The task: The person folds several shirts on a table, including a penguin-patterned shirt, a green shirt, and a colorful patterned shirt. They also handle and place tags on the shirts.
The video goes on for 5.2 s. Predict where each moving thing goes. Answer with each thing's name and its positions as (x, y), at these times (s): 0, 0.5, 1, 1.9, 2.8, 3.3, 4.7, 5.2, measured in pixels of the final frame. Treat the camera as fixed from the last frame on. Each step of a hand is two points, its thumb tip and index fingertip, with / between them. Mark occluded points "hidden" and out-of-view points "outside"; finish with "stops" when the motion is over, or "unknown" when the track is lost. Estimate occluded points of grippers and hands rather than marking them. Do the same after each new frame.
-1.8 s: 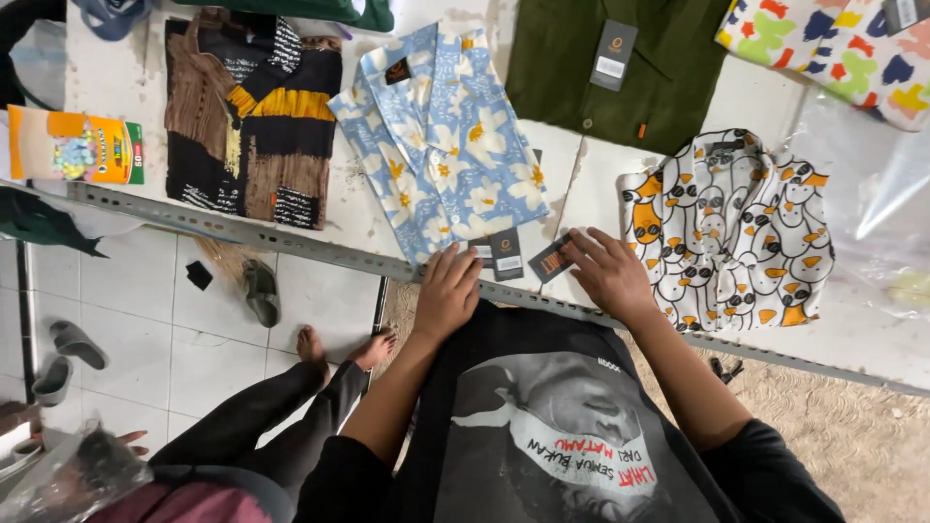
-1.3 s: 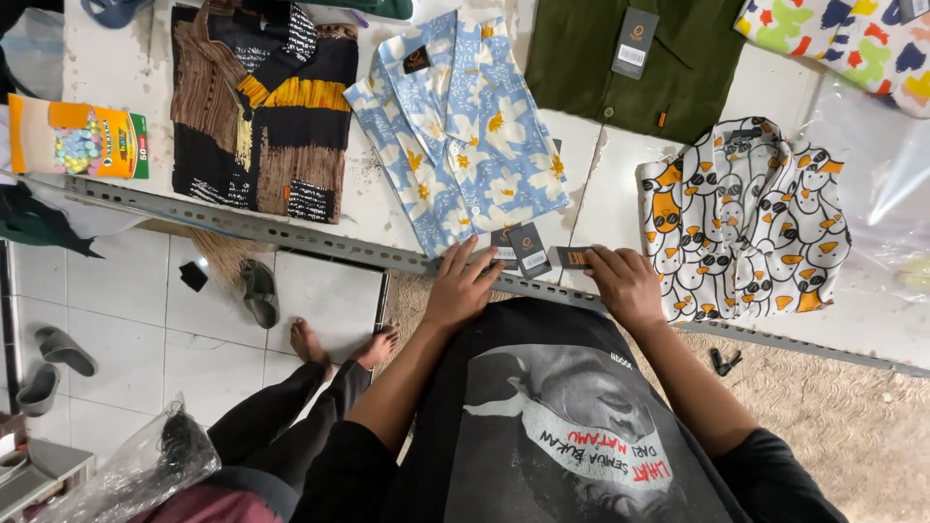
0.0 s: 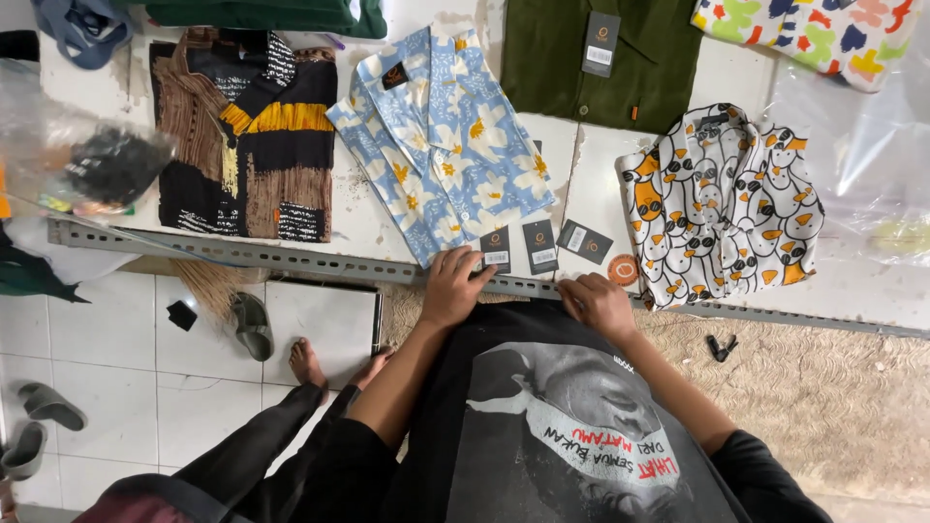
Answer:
brown, black and yellow patterned shirt: (243, 137) (243, 137) (243, 137) (243, 137) (243, 137) (238, 138) (265, 154) (264, 155)
black hang tag: (584, 241) (584, 241) (580, 241) (593, 227) (704, 223) stops
black hang tag: (541, 245) (541, 245) (541, 245) (541, 245) (526, 242) (517, 240) (354, 221) (309, 239)
left hand: (490, 268)/(493, 266) (487, 270)/(495, 266) (486, 271)/(495, 268) (491, 271)/(503, 265) (476, 278)/(490, 264) (317, 240)/(307, 227) (278, 249)/(247, 236) (404, 262)/(409, 242)
right hand: (562, 292)/(562, 290) (587, 272)/(593, 261) (586, 255)/(593, 243) (597, 244)/(593, 212) (549, 250)/(570, 215) (552, 234)/(559, 233) (461, 223)/(467, 208) (437, 240)/(445, 225)

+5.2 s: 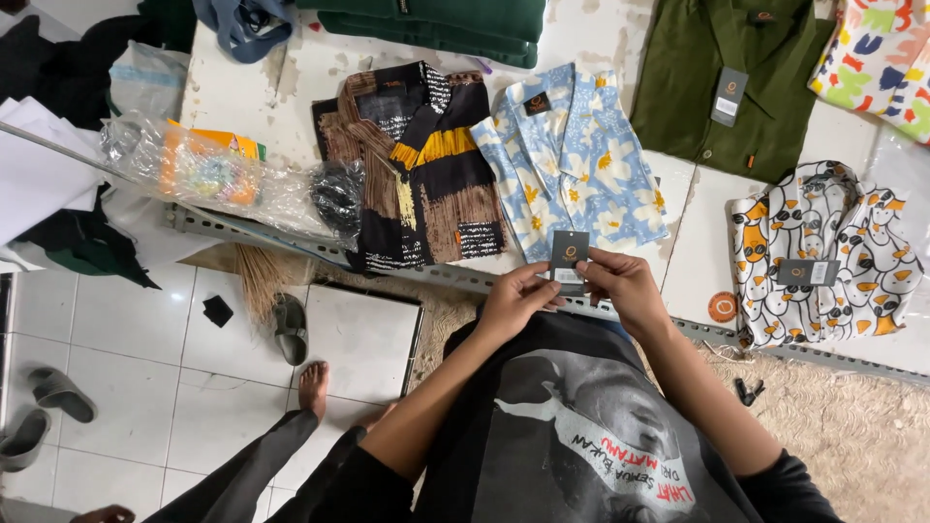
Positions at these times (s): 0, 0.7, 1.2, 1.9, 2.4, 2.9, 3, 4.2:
black hang tag: (570, 261) (495, 249) (460, 272) (396, 262) (384, 265) (428, 255) (435, 253) (482, 278)
black hang tag: (614, 280) (614, 280) (601, 301) (512, 239) (510, 240) (514, 246) (517, 247) hidden
left hand: (560, 287)/(557, 267) (491, 271)/(483, 261) (448, 285)/(447, 277) (402, 279)/(400, 273) (392, 281)/(387, 276) (430, 272)/(424, 267) (436, 272)/(429, 266) (482, 275)/(487, 278)
right hand: (581, 268)/(584, 253) (633, 278)/(647, 277) (605, 321)/(618, 324) (522, 259)/(522, 269) (521, 260)/(517, 264) (526, 267)/(522, 272) (529, 266)/(524, 272) (630, 236)/(619, 255)

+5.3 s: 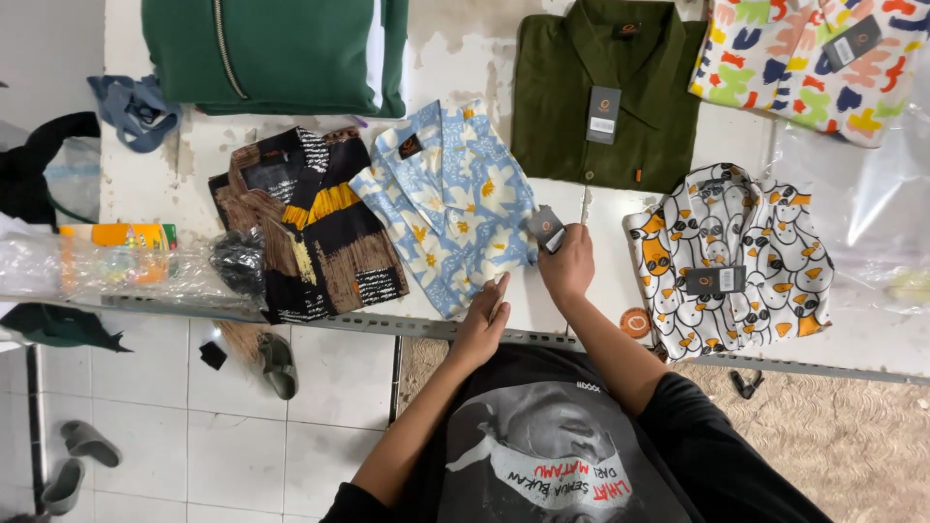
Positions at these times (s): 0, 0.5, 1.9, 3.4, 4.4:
black hang tag: hidden hidden (329, 334) (414, 311) (450, 292)
black hang tag: (546, 228) (582, 250) (344, 261) stops
black hang tag: hidden (566, 223) (441, 284) (463, 257) (511, 305)
left hand: (506, 300)/(507, 269) (328, 319)/(326, 319) (252, 347)/(316, 328) (373, 307)/(425, 317) (429, 311)/(436, 292)
right hand: (542, 251)/(564, 235) (570, 268)/(596, 261) (456, 293)/(453, 296) (474, 268)/(491, 258) (443, 308)/(442, 300)

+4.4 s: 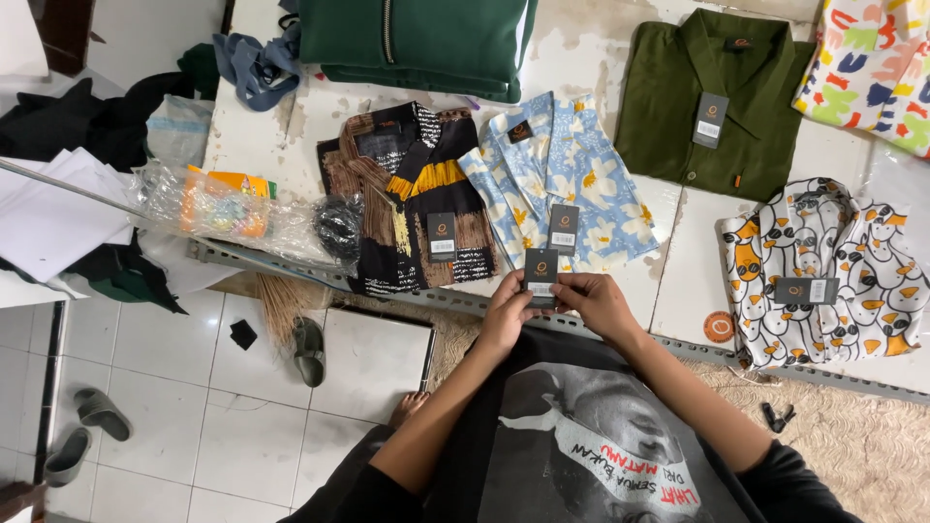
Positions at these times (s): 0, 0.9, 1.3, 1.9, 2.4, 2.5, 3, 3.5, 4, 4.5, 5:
blue floral shirt: (558, 189) (558, 189) (558, 189) (558, 198) (608, 252) (606, 251) (607, 249) (594, 246) stops
penguin-patterned shirt: (824, 276) (824, 276) (824, 276) (824, 276) (824, 276) (824, 276) (825, 273) (816, 278) (816, 278) (788, 270) (785, 277)
black hang tag: (541, 278) (475, 246) (288, 147) stops
left hand: (530, 291)/(539, 273) (472, 267)/(462, 251) (360, 207)/(355, 204) (543, 292)/(531, 293) (555, 317)/(528, 314) (549, 312)/(520, 306) (609, 332)/(592, 327) (566, 326)/(529, 331) (778, 318)/(734, 316) (725, 303)/(704, 296) (713, 324)/(692, 312)
right hand: (554, 286)/(548, 280) (552, 296)/(547, 286) (567, 296)/(564, 288) (634, 241)/(652, 228) (663, 331)/(674, 333) (666, 331)/(674, 331) (784, 355)/(773, 353) (877, 348)/(904, 357) (879, 350)/(861, 352) (826, 349)/(798, 352) (833, 354)/(839, 366)

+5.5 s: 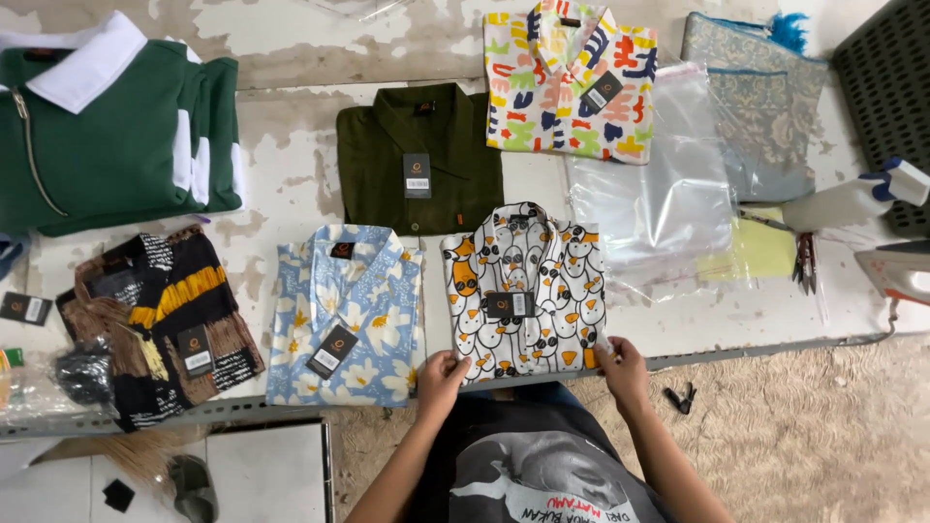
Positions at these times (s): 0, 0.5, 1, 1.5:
black hang tag: (510, 304) (510, 304) (531, 308) (551, 371)
left hand: (468, 360)/(461, 358) (473, 374)/(451, 370) (524, 316)/(527, 294) (548, 379)/(529, 336)
right hand: (596, 346)/(604, 342) (642, 322)/(648, 318) (636, 317)/(636, 294) (554, 365)/(544, 345)

